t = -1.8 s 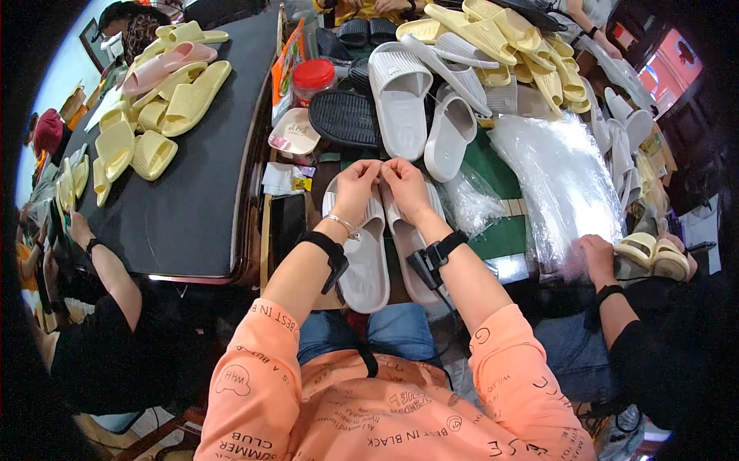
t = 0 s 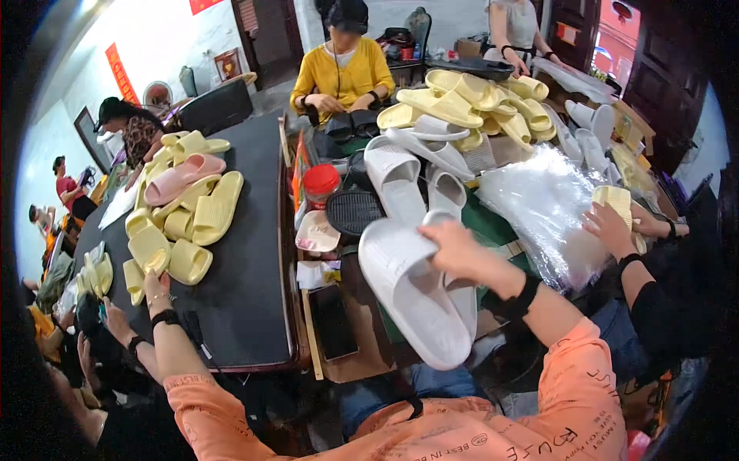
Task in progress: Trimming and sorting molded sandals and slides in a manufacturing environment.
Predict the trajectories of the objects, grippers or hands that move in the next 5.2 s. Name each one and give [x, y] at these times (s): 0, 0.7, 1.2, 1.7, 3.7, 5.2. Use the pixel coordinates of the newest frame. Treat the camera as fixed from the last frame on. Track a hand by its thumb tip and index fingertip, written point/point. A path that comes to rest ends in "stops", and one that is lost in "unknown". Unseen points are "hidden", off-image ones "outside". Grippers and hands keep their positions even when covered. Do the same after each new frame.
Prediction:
pair of light grey slides: [421, 288] [498, 177] [503, 219] stops
pale yellow left-foot slide: [149, 247] [140, 222] [376, 267] [333, 349] [392, 322] [392, 322]
pale yellow right-foot slide: [140, 224] [114, 177] [428, 172] [477, 228] [434, 299] [434, 299]
thin clear plastic loop fastener: hidden hidden hidden hidden [452, 300] [405, 301]
left hand: [147, 268]/[150, 265] [159, 259]/[153, 249] [348, 298]/[357, 281] [322, 289]/[337, 282] [450, 312]/[446, 298] [386, 266]/[386, 271]
right hand: [430, 252]/[422, 231] [525, 160]/[540, 152] [454, 190]/[419, 186] [487, 226]/[478, 217] [456, 310]/[452, 304] [425, 332]/[425, 341]

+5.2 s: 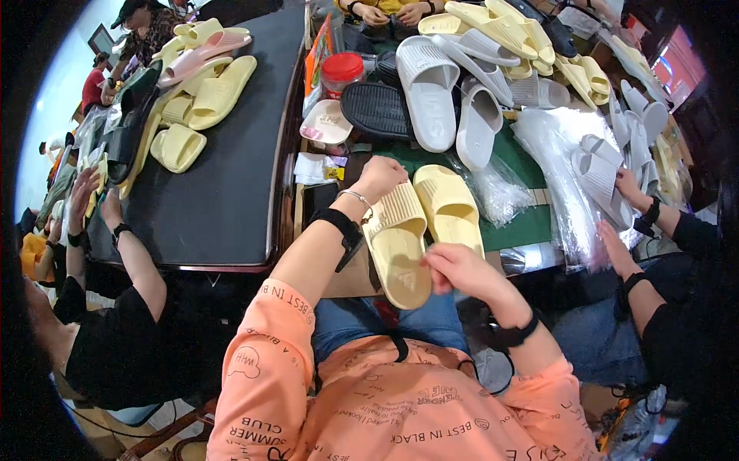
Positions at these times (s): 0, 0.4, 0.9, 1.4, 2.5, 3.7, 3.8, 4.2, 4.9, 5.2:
thin clear plastic loop fastener: [416, 219] [416, 177] [431, 173] [442, 180] [424, 155] [420, 163] [421, 162] [427, 174] [434, 170] [425, 167]
left hand: [404, 176]/[403, 182] [410, 161]/[413, 169] [429, 166]/[430, 172] [439, 165]/[437, 169] [413, 160]/[420, 153] [414, 162]/[420, 162] [415, 162]/[421, 162] [420, 171]/[423, 171] [426, 169]/[429, 168] [417, 166]/[422, 166]
right hand: [430, 259]/[427, 270] [512, 267]/[512, 264] [450, 227]/[450, 225] [450, 222]/[451, 221] [430, 157]/[427, 161] [603, 236]/[604, 234] [603, 237]/[604, 234] [584, 188]/[584, 184] [500, 166]/[502, 155] [454, 147]/[459, 134]

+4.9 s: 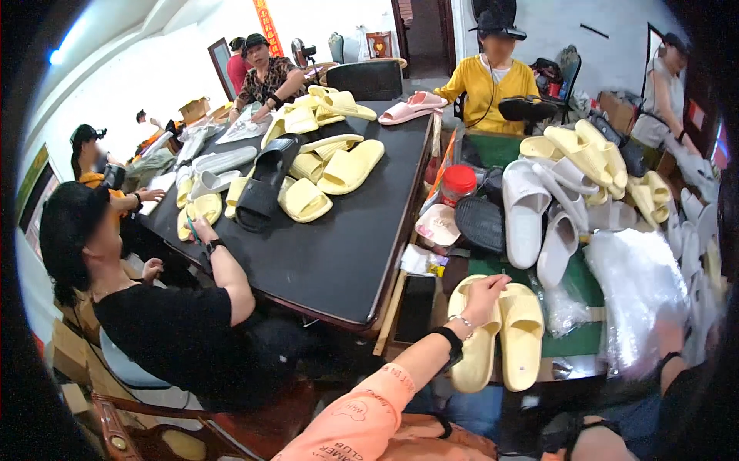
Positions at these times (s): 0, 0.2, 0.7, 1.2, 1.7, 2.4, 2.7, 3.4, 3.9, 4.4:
thin clear plastic loop fastener: [510, 281] [503, 278] [504, 273] [501, 269] [507, 276] [504, 275] [506, 277] [503, 279] [509, 281] [510, 283]
right hand: [563, 284]/[566, 275] [532, 266]/[537, 255] [508, 274]/[504, 270] [506, 267]/[504, 267] [514, 279]/[512, 278] [510, 278]/[510, 278] [509, 279]/[510, 279] [506, 280]/[508, 281] [511, 281]/[512, 283] [510, 284]/[512, 285]

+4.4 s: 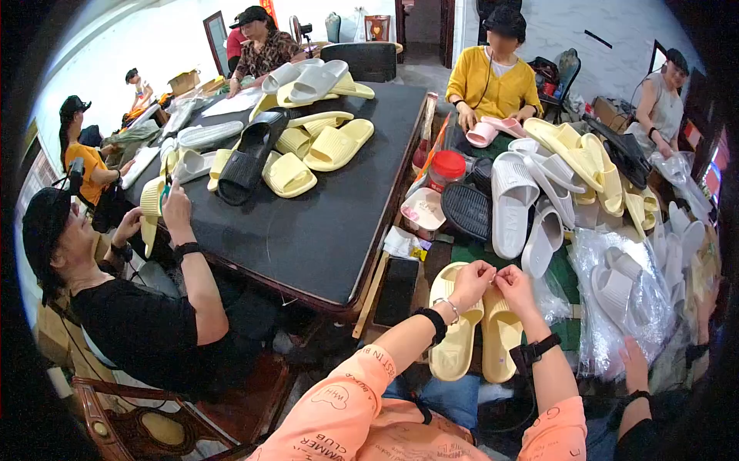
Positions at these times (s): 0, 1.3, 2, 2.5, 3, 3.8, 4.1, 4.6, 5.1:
pale yellow left-foot slide: [455, 324] [455, 324] [473, 280] [572, 141] [537, 169] [545, 190] stops
pale yellow right-foot slide: [501, 330] [501, 330] [524, 287] [604, 171] [569, 194] [571, 220] stops
pale yellow left-foot slide: hidden hidden [257, 123] [257, 123] [273, 122] [421, 165] [461, 243] [472, 263] [430, 228]
pale yellow right-foot slide: hidden hidden [279, 112] [279, 112] [289, 114] [470, 169] [504, 250] [527, 301] [537, 310]
left hand: [492, 270]/[491, 272] [479, 239]/[480, 239] [303, 176]/[297, 171] [322, 153]/[303, 162] [307, 134]/[301, 142] [461, 203]/[466, 204] [487, 269]/[494, 268] [479, 302]/[486, 300] [398, 226]/[406, 211]
right hand: [496, 276]/[497, 276] [499, 335]/[505, 328] [514, 302]/[519, 286] [581, 159]/[595, 143] [554, 198]/[559, 175] [530, 254]/[553, 208] [539, 292]/[541, 269] [556, 330]/[551, 318] [581, 319]/[582, 307]

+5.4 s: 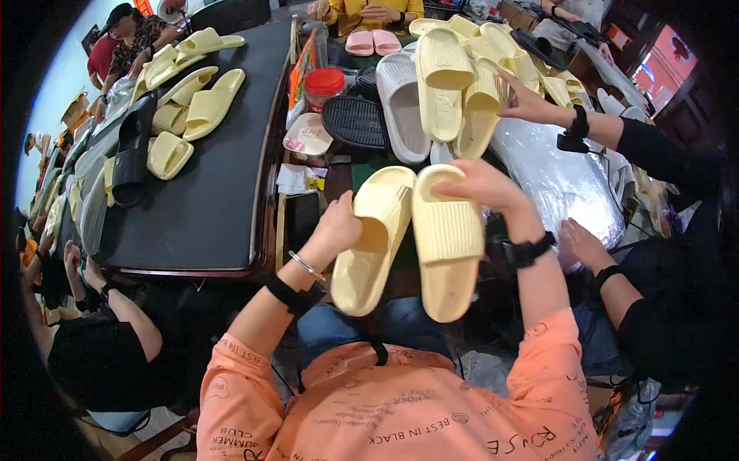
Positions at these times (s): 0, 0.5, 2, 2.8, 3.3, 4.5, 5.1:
pale yellow right-foot slide: [447, 241] [422, 237] stops
thin clear plastic loop fastener: hidden hidden hidden [425, 238] [375, 223] [379, 182] [401, 184]
left hand: [348, 216]/[346, 191] [391, 222]/[402, 191] [410, 235]/[411, 202] [420, 248]/[420, 252] [362, 169]/[364, 162] [372, 168]/[374, 166] [398, 177]/[397, 180]
right hand: [441, 191]/[440, 185] [489, 201]/[491, 197] [499, 343]/[499, 343] [432, 241]/[430, 240] [389, 269]/[384, 282] [468, 290]/[472, 290] [420, 241]/[422, 235]

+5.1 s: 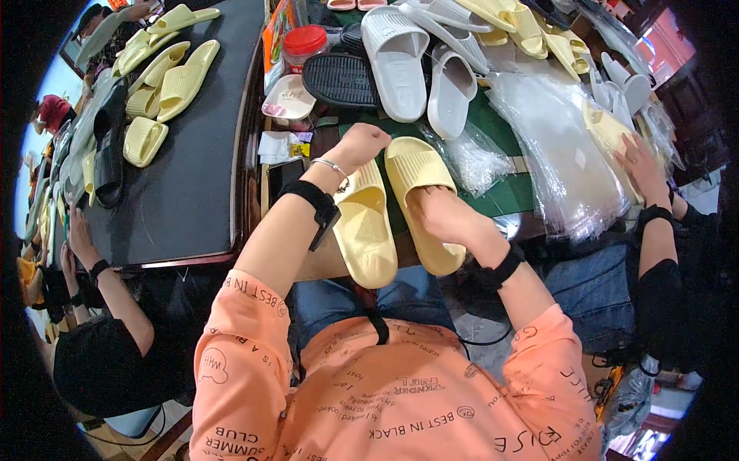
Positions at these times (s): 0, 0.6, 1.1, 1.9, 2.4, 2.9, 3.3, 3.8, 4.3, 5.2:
thin clear plastic loop fastener: [393, 145] [395, 146] [402, 138] [370, 126] [376, 129] [378, 137] stops
left hand: [389, 138]/[389, 141] [394, 144]/[390, 147] [388, 135]/[389, 136] [359, 115]/[371, 121] [366, 131]/[372, 131] [370, 136]/[371, 135] stops
right hand: [418, 207]/[419, 200] [410, 207]/[411, 194] [412, 168]/[417, 161] [373, 136]/[375, 133] [384, 129]/[388, 128] [385, 133]/[388, 137] [383, 136]/[386, 140] stops

